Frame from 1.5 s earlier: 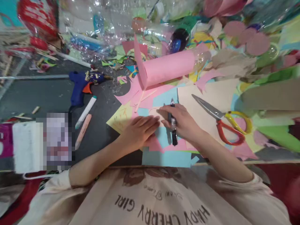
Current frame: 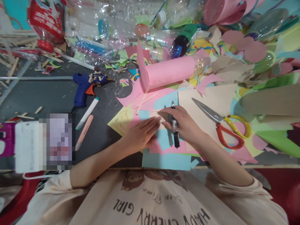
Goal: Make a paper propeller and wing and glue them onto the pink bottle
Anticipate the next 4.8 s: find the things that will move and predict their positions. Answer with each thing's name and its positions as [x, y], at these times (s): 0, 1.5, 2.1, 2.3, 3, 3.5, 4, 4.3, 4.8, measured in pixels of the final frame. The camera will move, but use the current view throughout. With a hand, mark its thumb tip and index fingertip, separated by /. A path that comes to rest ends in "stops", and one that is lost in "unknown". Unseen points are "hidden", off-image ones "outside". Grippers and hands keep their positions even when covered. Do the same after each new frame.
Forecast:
black pen: [175, 126] [188, 128] [184, 130] [184, 129] [178, 125] [177, 125] [192, 122] [189, 123] [188, 124]
right hand: [162, 122]/[159, 114] [169, 119]/[159, 114] [164, 124]/[155, 117] [165, 124]/[155, 117] [160, 119]/[157, 111] [160, 118]/[158, 110] [173, 113]/[166, 107] [165, 116]/[165, 116] [164, 118]/[163, 120]

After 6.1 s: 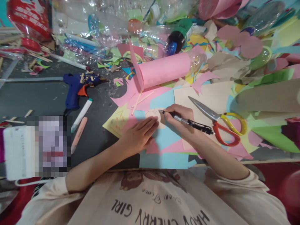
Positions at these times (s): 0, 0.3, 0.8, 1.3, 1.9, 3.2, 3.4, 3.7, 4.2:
black pen: [187, 122] [189, 122] [190, 122] [192, 121] [195, 117] [187, 120] [178, 123] [183, 123] [180, 129]
small cream paper piece: [150, 114] [150, 114] [150, 114] [150, 114] [150, 114] [150, 114] [150, 114] [150, 114] [150, 127]
left hand: [152, 136]/[158, 123] [153, 136]/[159, 123] [153, 136]/[159, 123] [152, 136]/[159, 123] [152, 136]/[159, 123] [151, 136]/[159, 124] [152, 135]/[158, 124] [155, 139]/[159, 128] [152, 127]/[149, 136]
right hand: [165, 113]/[164, 118] [166, 112]/[165, 117] [167, 113]/[167, 118] [168, 113]/[169, 118] [171, 113]/[173, 118] [168, 109]/[163, 106] [163, 112]/[157, 109] [167, 112]/[162, 108] [156, 120]/[153, 108]

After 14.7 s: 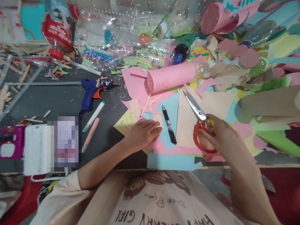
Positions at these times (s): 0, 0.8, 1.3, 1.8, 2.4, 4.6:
red and yellow scissors: [203, 119] [202, 119] [202, 119] [202, 119] [202, 119] [181, 144]
small cream paper piece: [158, 121] [158, 121] [158, 120] [160, 123] [158, 116] [148, 119]
left hand: [158, 131]/[161, 129] [157, 130]/[156, 131] [158, 130]/[156, 132] [155, 128]/[157, 127] [157, 123]/[154, 129] [152, 117]/[159, 124]
right hand: [200, 128]/[204, 117] [163, 129]/[167, 139] [164, 117]/[158, 114] [162, 116]/[162, 119] [164, 111]/[166, 110] [184, 156]/[172, 158]

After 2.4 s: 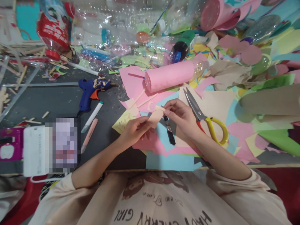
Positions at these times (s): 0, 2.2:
red and yellow scissors: [202, 118] [179, 145]
small cream paper piece: [156, 117] [146, 119]
left hand: [156, 123]/[152, 129] [150, 118]/[157, 124]
right hand: [162, 111]/[165, 111] [183, 157]/[171, 158]

